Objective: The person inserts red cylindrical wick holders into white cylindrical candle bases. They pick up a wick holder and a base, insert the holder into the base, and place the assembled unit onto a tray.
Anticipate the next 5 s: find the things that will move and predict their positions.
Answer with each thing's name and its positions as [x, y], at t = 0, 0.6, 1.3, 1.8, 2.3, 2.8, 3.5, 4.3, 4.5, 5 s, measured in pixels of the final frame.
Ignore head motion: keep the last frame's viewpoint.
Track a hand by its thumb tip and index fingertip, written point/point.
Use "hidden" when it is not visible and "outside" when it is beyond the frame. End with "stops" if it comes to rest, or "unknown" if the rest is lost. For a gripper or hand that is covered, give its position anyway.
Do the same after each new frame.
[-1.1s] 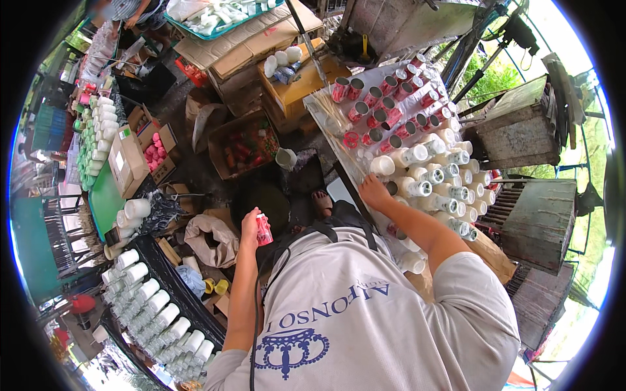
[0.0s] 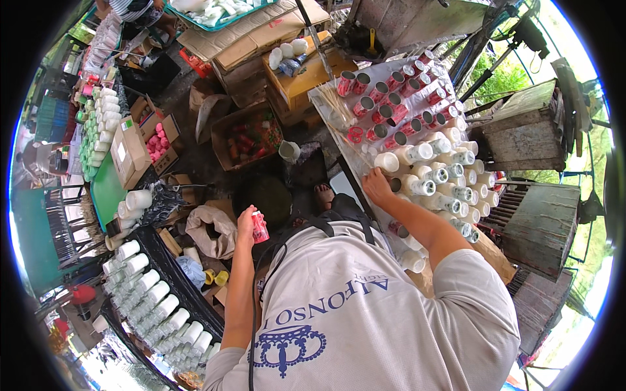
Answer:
red cylindrical can: [259, 228] [256, 221] [264, 209] [272, 208] [248, 231] [249, 241] [245, 238] [248, 241] [252, 238] [252, 237]
left hand: [251, 204]/[256, 208] [246, 200]/[252, 205] [265, 181]/[268, 178] [276, 179]/[281, 185] [245, 209]/[249, 210] [240, 220]/[244, 220] [234, 215]/[241, 214] [238, 217]/[244, 214] [242, 215]/[248, 213] [243, 213]/[249, 210]
right hand: [369, 185]/[371, 180] [367, 180]/[369, 175] [349, 166]/[349, 156] [334, 163]/[333, 158] [368, 152]/[367, 148] [364, 150]/[363, 147] [372, 140]/[368, 136] [365, 157]/[367, 154] [365, 158]/[370, 153] [357, 168]/[360, 161]

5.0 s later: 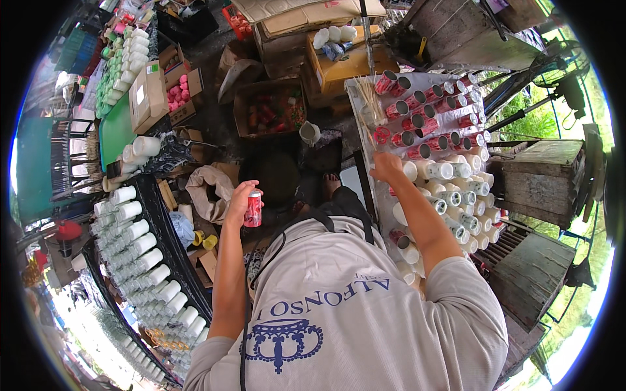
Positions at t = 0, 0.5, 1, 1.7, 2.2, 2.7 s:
red cylindrical can: [253, 209] [254, 212] [260, 206] [260, 213] [272, 252] [267, 265]
small white wax scraps: hidden hidden hidden hidden [309, 186] [270, 176]
left hand: [251, 183]/[257, 182] [250, 186]/[256, 184] [258, 179]/[264, 179] [255, 187]/[259, 186] [263, 231]/[268, 229] [257, 247]/[261, 244]
right hand: [374, 168]/[378, 162] [379, 189]/[381, 186] [375, 184]/[381, 182] [357, 175]/[362, 182] [299, 180]/[298, 183] [273, 172]/[274, 174]

